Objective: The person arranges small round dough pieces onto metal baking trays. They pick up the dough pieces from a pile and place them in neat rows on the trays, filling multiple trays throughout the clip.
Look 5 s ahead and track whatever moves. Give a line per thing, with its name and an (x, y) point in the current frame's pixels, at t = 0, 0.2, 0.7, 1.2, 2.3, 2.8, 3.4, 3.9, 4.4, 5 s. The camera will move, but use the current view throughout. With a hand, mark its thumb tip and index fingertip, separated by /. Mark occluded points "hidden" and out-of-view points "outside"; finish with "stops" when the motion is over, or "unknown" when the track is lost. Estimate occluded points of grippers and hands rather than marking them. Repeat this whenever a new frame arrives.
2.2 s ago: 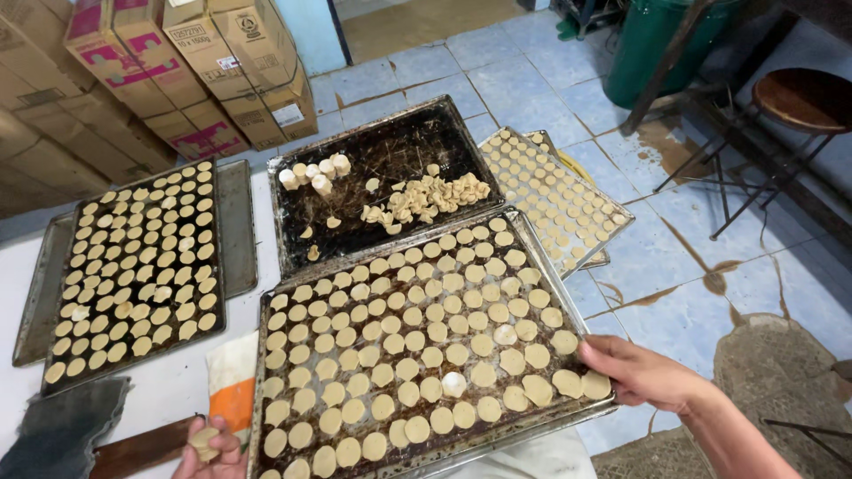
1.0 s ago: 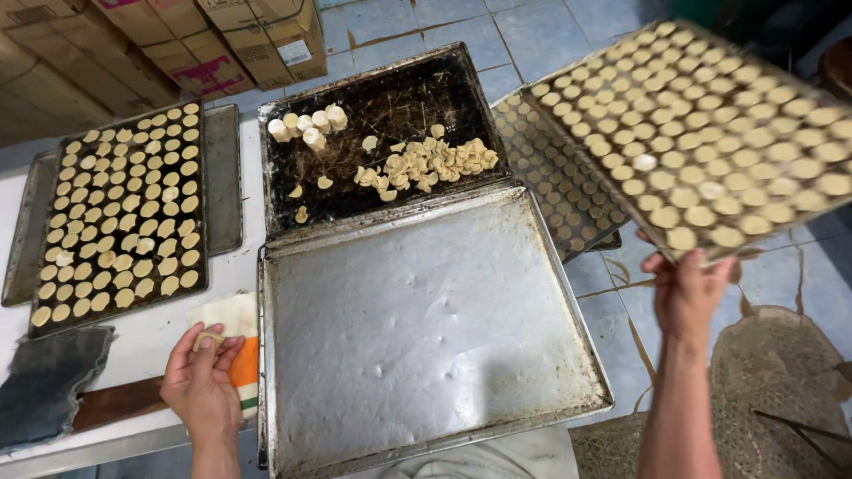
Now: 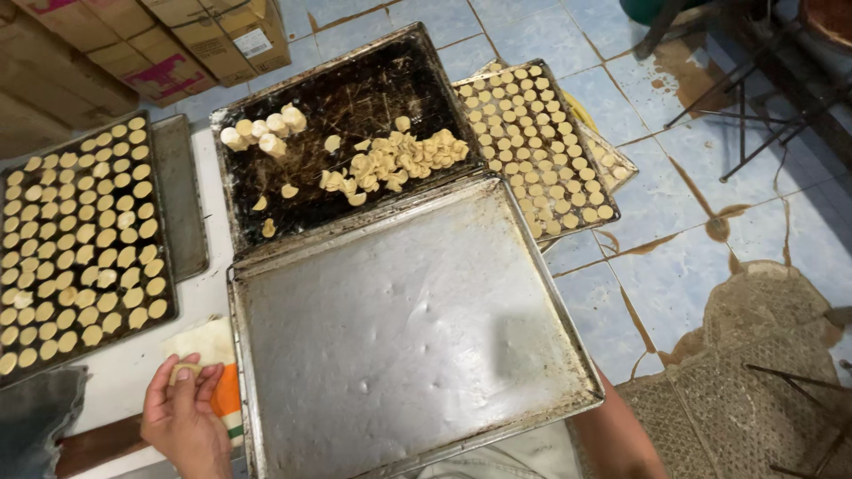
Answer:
short stack of dough rounds: (184, 374) (205, 362) (295, 315) (207, 333) (232, 314) (257, 304) (286, 295) (311, 292) (320, 293) (326, 286)
left hand: (185, 369)/(176, 355) (213, 364)/(196, 342) (299, 330)/(300, 298) (209, 342)/(210, 314) (232, 321)/(235, 299) (259, 311)/(263, 288) (285, 302)/(284, 299) (309, 298)/(315, 294) (314, 299)/(321, 297) (326, 299)/(332, 295)
right hand: (537, 283)/(534, 273) (537, 281)/(534, 273) (333, 321)/(336, 308) (258, 268)/(260, 265) (253, 299)/(268, 297) (260, 302)/(262, 299) (323, 269)/(331, 265) (315, 284)/(317, 280) (337, 283)/(339, 284) (333, 285)/(334, 283)

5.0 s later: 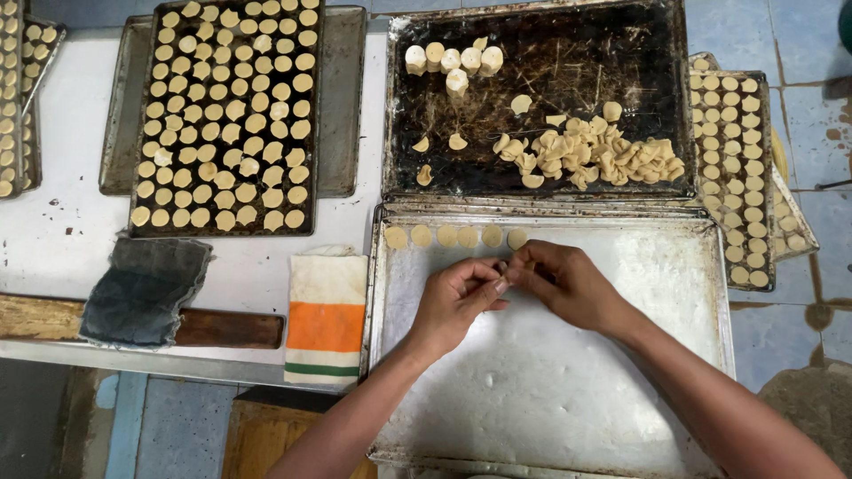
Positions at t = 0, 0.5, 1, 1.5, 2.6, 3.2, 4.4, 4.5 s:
short stack of dough rounds: (502, 270) (520, 277) (536, 279) hidden hidden hidden hidden hidden
floured stack of dough rounds: (457, 84) (457, 84) (457, 84) (457, 84) (549, 244) (567, 283) (630, 287) (632, 294)
left hand: (500, 286)/(504, 282) (526, 295)/(524, 288) (528, 286)/(537, 283) (539, 287)/(546, 284) (556, 258)/(562, 230) (580, 294)/(582, 272) (647, 300)/(651, 278) (651, 305)/(653, 283)
right hand: (518, 277)/(516, 273) (534, 288)/(532, 283) (573, 253)/(570, 249) (606, 245)/(616, 247) (605, 258)/(588, 246) (634, 262)/(638, 256) (704, 278)/(697, 274) (727, 255)/(732, 257)

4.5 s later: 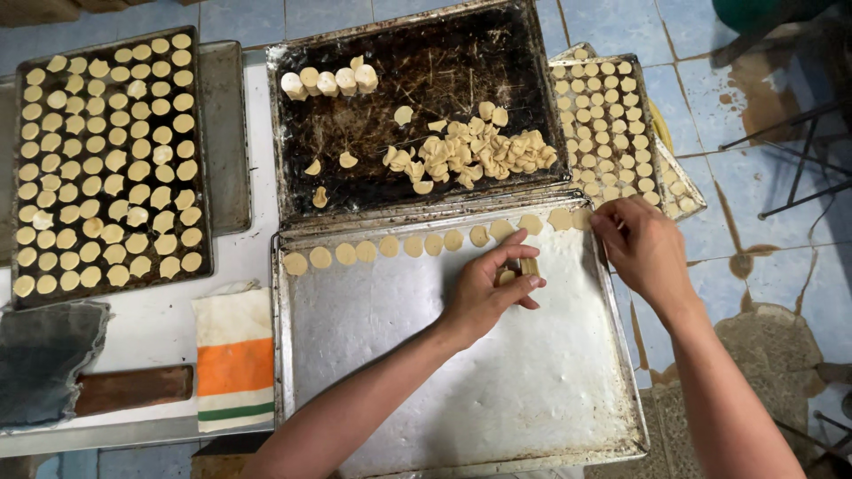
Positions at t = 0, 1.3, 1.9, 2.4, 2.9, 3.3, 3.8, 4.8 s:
floured stack of dough rounds: (519, 270) (214, 338) (218, 338) (251, 332) (262, 322) (280, 314) (334, 303) (393, 304)
left hand: (535, 277)/(538, 255) (258, 336)/(261, 310) (268, 333)/(269, 309) (300, 335)/(306, 311) (301, 327)/(308, 299) (315, 321)/(309, 316) (361, 311)/(361, 313) (401, 295)/(400, 252)
right hand: (597, 217)/(603, 218) (273, 298)/(288, 295) (282, 286)/(286, 281) (309, 280)/(308, 275) (323, 301)/(326, 298) (339, 281)/(346, 271) (368, 299)/(373, 294) (442, 295)/(444, 288)

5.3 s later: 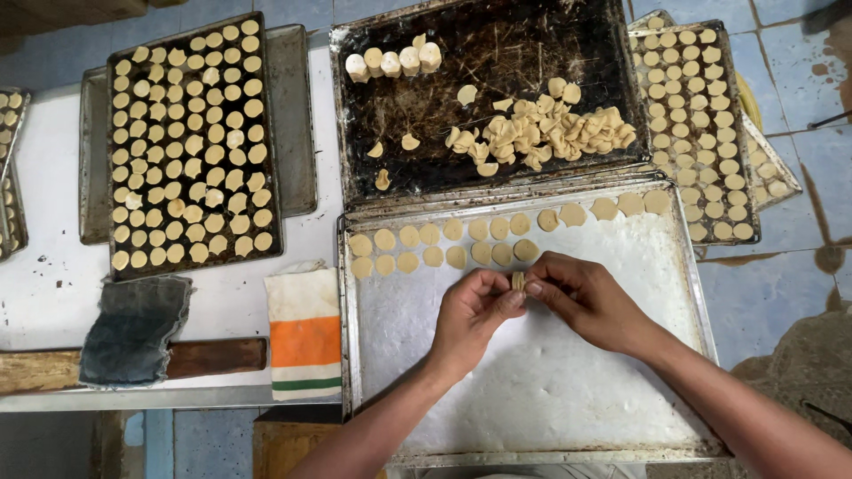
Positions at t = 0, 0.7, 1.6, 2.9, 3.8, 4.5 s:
floured stack of dough rounds: (518, 282) (547, 280) (594, 285) hidden hidden hidden
floured stack of dough rounds: (430, 56) (430, 56) (430, 56) (430, 56) (440, 73) (362, 339)
left hand: (518, 295)/(514, 292) (546, 294)/(544, 295) (581, 293)/(587, 297) (386, 345)/(399, 329) (370, 372)/(382, 359) (375, 350)/(365, 306)
right hand: (530, 288)/(531, 294) (583, 262)/(589, 262) (623, 278)/(623, 273) (507, 319)/(508, 301) (432, 89)/(434, 61) (373, 366)/(347, 320)

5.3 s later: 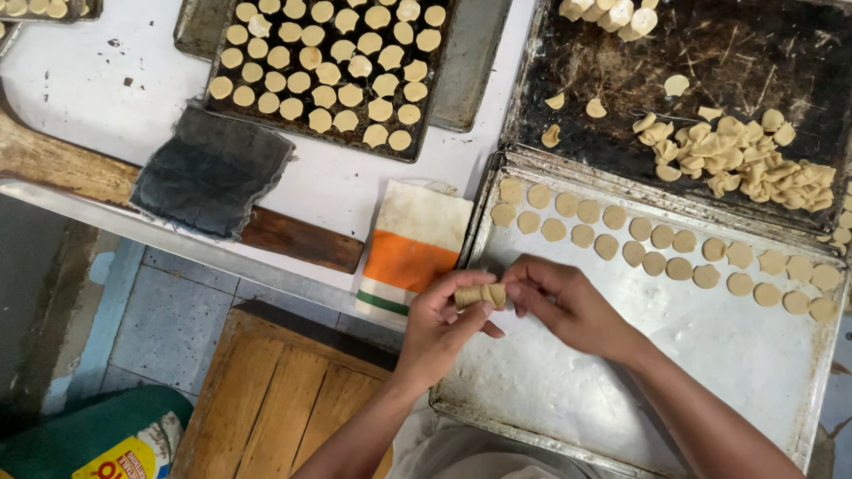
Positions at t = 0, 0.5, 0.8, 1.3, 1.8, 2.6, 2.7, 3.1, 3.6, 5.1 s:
floured stack of dough rounds: (479, 297) (472, 283) (479, 283) (502, 287) (520, 295) (555, 307) (557, 313) (575, 314) (609, 317) (705, 354)
left hand: (488, 304)/(494, 278) (487, 294)/(490, 266) (492, 291)/(495, 267) (513, 301)/(521, 278) (539, 310)/(547, 280) (577, 321)/(581, 299) (584, 324)/(583, 311) (585, 315)/(592, 311) (620, 332)/(626, 307) (721, 372)/(723, 343)
right hand: (512, 289)/(507, 290) (505, 284)/(505, 273) (511, 283)/(507, 276) (540, 256)/(535, 249) (566, 289)/(564, 280) (617, 297)/(615, 291) (609, 311)/(603, 304) (602, 334)/(611, 310) (639, 330)/(639, 322) (749, 370)/(747, 360)

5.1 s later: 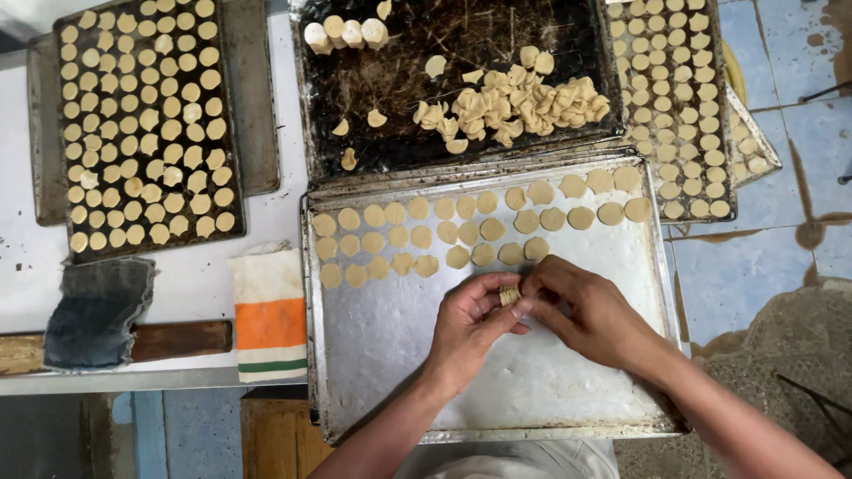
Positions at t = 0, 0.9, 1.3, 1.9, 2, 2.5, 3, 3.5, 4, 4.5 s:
floured stack of dough rounds: (510, 295) (556, 296) (578, 295) (590, 295) (594, 297) (589, 300) hidden hidden hidden hidden
left hand: (520, 307)/(521, 279) (560, 309)/(569, 278) (577, 308)/(572, 309) (586, 307)/(586, 305) (587, 308)/(591, 306) (585, 310)/(592, 310) (562, 304)/(565, 302) (548, 303)/(552, 281) (490, 244)/(481, 212) (359, 34)/(387, 7)
right hand: (529, 298)/(536, 287) (582, 298)/(585, 293) (608, 287)/(615, 285) (648, 260)/(653, 255) (649, 260)/(663, 255) (617, 311)/(621, 303) (631, 283)/(638, 272) (599, 299)/(588, 278) (589, 303)/(592, 281) (562, 341)/(565, 318)

